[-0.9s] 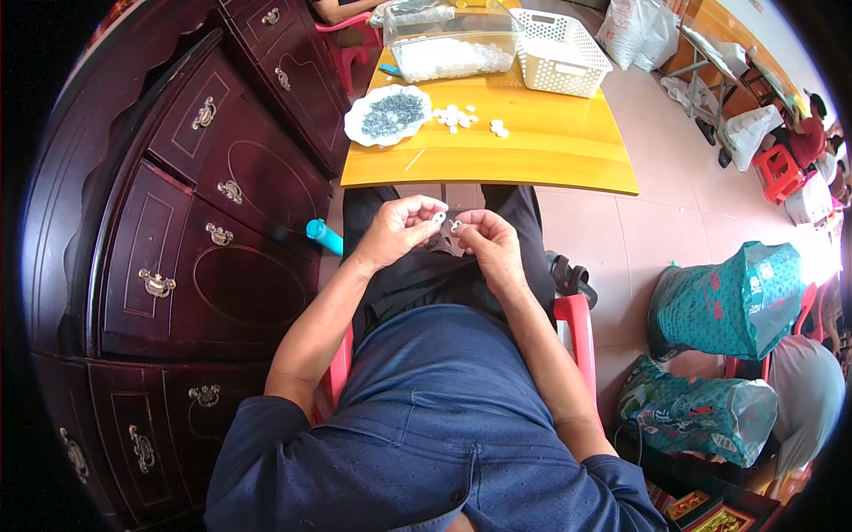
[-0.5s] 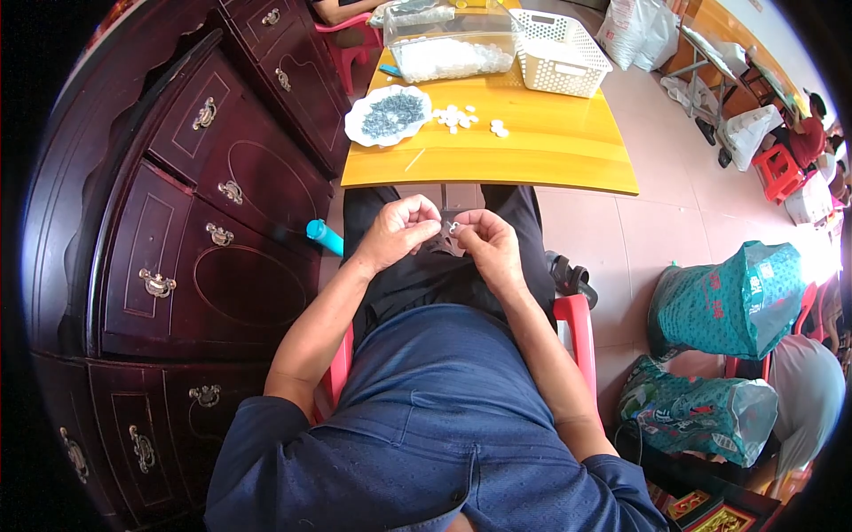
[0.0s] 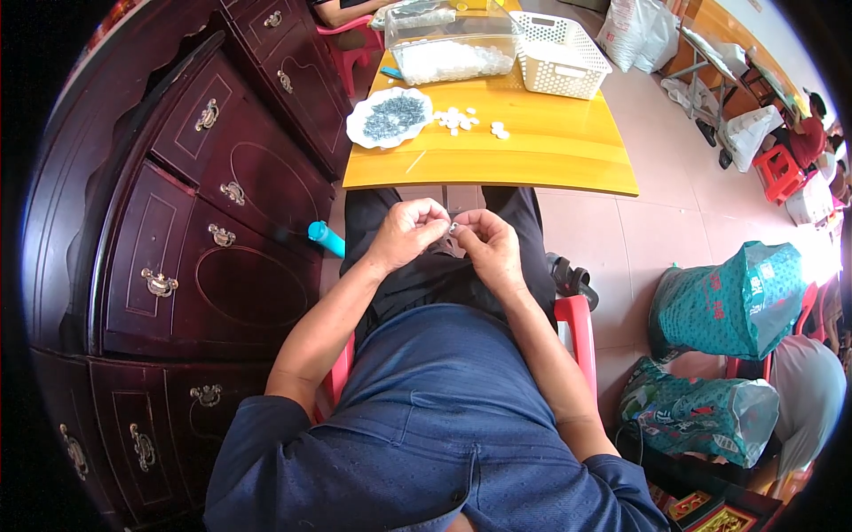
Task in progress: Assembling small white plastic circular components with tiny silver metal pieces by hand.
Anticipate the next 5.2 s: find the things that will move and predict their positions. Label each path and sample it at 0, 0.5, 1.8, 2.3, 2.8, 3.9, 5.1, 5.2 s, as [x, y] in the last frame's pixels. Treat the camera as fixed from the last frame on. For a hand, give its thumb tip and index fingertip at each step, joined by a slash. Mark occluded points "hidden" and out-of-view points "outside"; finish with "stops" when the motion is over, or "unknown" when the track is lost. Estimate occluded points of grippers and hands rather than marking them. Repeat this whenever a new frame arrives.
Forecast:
small white plastic disc: hidden hidden [439, 223] [444, 228] [445, 228] [453, 225] [471, 218] [482, 211]
left hand: [446, 224]/[447, 227] [449, 225]/[450, 229] [442, 231]/[447, 217] [445, 233]/[453, 222] [446, 235]/[454, 222] [457, 234]/[460, 214] [471, 222]/[475, 211] [482, 216]/[485, 207]
right hand: [458, 229]/[456, 226] [461, 230]/[459, 226] [456, 232]/[454, 227] [455, 234]/[453, 229] [454, 232]/[452, 229] [461, 223]/[457, 227] [479, 216]/[470, 222] [488, 213]/[479, 218]

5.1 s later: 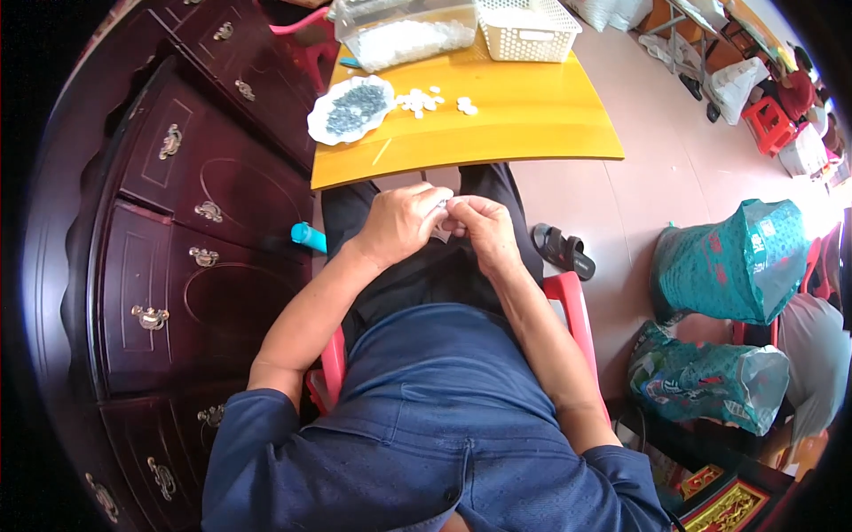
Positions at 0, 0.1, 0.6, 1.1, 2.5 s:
small white plastic disc: [443, 205] [454, 196] [474, 167] hidden hidden
left hand: [444, 209]/[446, 197] [455, 201]/[457, 191] [473, 168]/[477, 159] [476, 130]/[476, 131] [471, 131]/[447, 98]
right hand: [453, 201]/[444, 209] [462, 196]/[453, 203] [483, 174]/[472, 176] [471, 187]/[460, 192] [466, 198]/[457, 202]

